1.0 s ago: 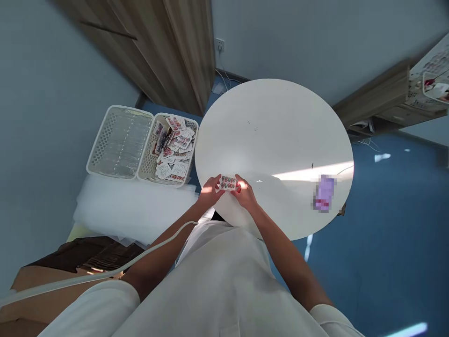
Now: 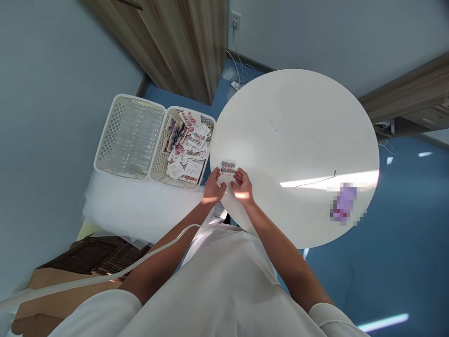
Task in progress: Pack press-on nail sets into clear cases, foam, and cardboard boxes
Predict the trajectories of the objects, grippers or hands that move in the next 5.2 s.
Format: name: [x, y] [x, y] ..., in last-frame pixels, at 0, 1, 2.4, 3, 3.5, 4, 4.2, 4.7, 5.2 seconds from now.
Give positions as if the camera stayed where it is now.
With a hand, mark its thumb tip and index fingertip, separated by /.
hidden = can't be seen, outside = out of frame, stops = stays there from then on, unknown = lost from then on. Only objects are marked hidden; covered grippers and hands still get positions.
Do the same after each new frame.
clear hinged plastic case: hidden hidden hidden hidden [143, 168] [117, 190] [132, 236] [211, 278] [301, 266]
left hand: [223, 184]/[219, 168] [230, 214]/[226, 203] [153, 284]/[153, 261] [131, 186]/[134, 174] [138, 176]/[140, 165] [110, 202]/[111, 190] [120, 254]/[128, 240] [200, 297]/[201, 277] [294, 271]/[286, 257]
right hand: [232, 184]/[239, 169] [242, 210]/[240, 198] [180, 237]/[180, 224] [144, 174]/[142, 166] [149, 169]/[153, 169] [125, 190]/[129, 178] [141, 237]/[147, 214] [229, 298]/[232, 265] [316, 270]/[306, 249]

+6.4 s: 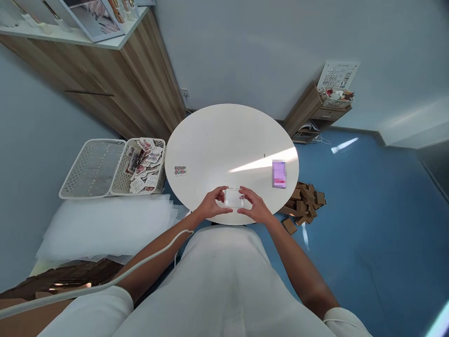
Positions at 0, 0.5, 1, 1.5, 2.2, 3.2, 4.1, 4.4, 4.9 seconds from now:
clear hinged plastic case: [234, 198] [230, 203] [230, 202] [233, 197] [234, 205] [235, 198] [237, 189] stops
left hand: [231, 212]/[230, 189] [226, 219]/[226, 194] [222, 212]/[224, 192] [223, 221]/[226, 204] [229, 218]/[227, 205] [232, 216]/[231, 208] [233, 213]/[226, 204] [221, 217]/[217, 210] [192, 211]/[192, 204]
right hand: [239, 213]/[239, 192] [233, 218]/[235, 198] [233, 216]/[235, 198] [244, 192]/[237, 195] [239, 217]/[243, 207] [241, 211]/[240, 205] [244, 203]/[244, 197] [243, 203]/[245, 196] [231, 198]/[240, 189]

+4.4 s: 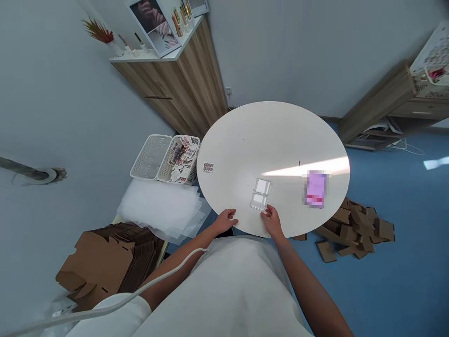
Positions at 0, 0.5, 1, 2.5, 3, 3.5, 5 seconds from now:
card of press-on nails: [208, 167] [208, 167] [208, 167] [213, 182] [246, 211] [256, 207] [257, 207]
left hand: [237, 222]/[236, 212] [212, 207]/[214, 201] [195, 198]/[197, 192] [209, 189]/[210, 174] [239, 217]/[245, 200] [248, 213]/[253, 198] [250, 207]/[249, 199]
right hand: [263, 213]/[267, 205] [249, 205]/[261, 197] [212, 194]/[213, 188] [219, 190]/[218, 174] [250, 221]/[254, 204] [259, 218]/[262, 202] [262, 215]/[264, 197]

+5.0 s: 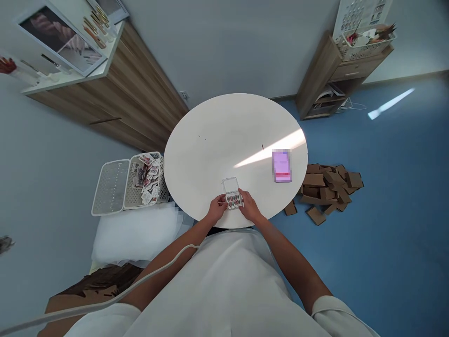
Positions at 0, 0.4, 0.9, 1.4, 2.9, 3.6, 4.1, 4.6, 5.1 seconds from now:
card of press-on nails: [234, 200] [228, 208] [211, 222] [204, 224] [223, 211] [212, 206] [188, 197] [178, 186] [174, 176]
clear hinged plastic case: [233, 195] [227, 202] [211, 215] [205, 215] [222, 211] [212, 206] [188, 197] [178, 186] [174, 175]
left hand: [229, 203]/[227, 195] [222, 207]/[222, 201] [203, 222]/[208, 213] [196, 221]/[202, 212] [216, 218]/[220, 210] [211, 219]/[208, 206] [188, 206]/[185, 198] [179, 196]/[175, 188] [177, 190]/[171, 180]
right hand: [242, 206]/[238, 189] [235, 215]/[241, 195] [224, 206]/[224, 200] [215, 214]/[218, 200] [226, 218]/[231, 204] [218, 212]/[221, 199] [193, 207]/[198, 191] [180, 196]/[186, 182] [175, 186]/[181, 173]

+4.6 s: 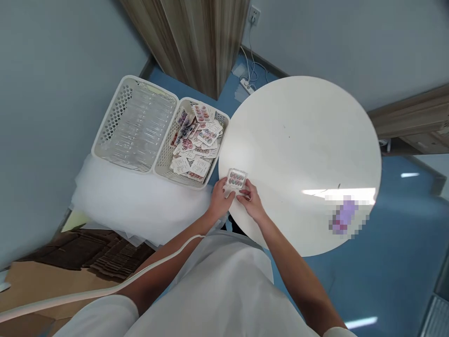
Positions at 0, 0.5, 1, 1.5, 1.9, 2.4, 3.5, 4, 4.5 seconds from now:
card of press-on nails: [236, 180] [235, 164] stops
clear hinged plastic case: [236, 180] [235, 163] stops
white foam sheet: hidden hidden hidden hidden hidden hidden [149, 199] [149, 199] [138, 199]
left hand: [232, 192]/[226, 177] [231, 182]/[227, 165] [233, 180]/[227, 163] [232, 182]/[225, 165] [232, 193]/[224, 179] [239, 237]/[231, 223] [176, 290]/[175, 264] [179, 239]/[174, 221] [179, 216]/[172, 205]
right hand: [237, 196]/[245, 178] [235, 180]/[244, 165] [236, 178]/[245, 163] [237, 185]/[246, 169] [245, 211]/[249, 192] [265, 241]/[258, 230] [194, 270]/[196, 255] [187, 221]/[190, 206] unknown

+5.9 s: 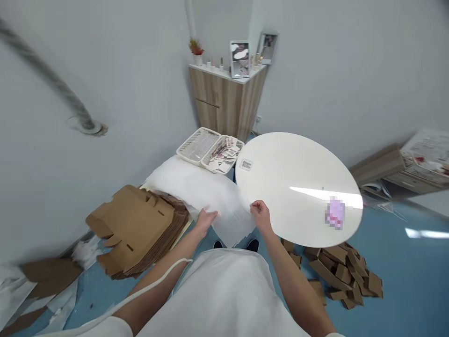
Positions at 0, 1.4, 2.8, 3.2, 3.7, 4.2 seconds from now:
card of press-on nails: [246, 165] [246, 165] [246, 165] [246, 165] [254, 170] [281, 204]
clear hinged plastic case: [246, 165] [246, 165] [246, 165] [246, 165] [254, 170] [281, 204]
white foam sheet: [223, 206] [289, 201] [278, 185] stops
left hand: [218, 211]/[213, 206] [272, 218]/[276, 208] [271, 209]/[270, 197] [246, 175]/[241, 165] [249, 179]/[248, 169] [273, 214]/[275, 203]
right hand: [252, 207]/[253, 205] [299, 227]/[299, 219] [281, 208]/[283, 199] [255, 179]/[256, 172] [256, 177]/[258, 173] [287, 211]/[285, 207]

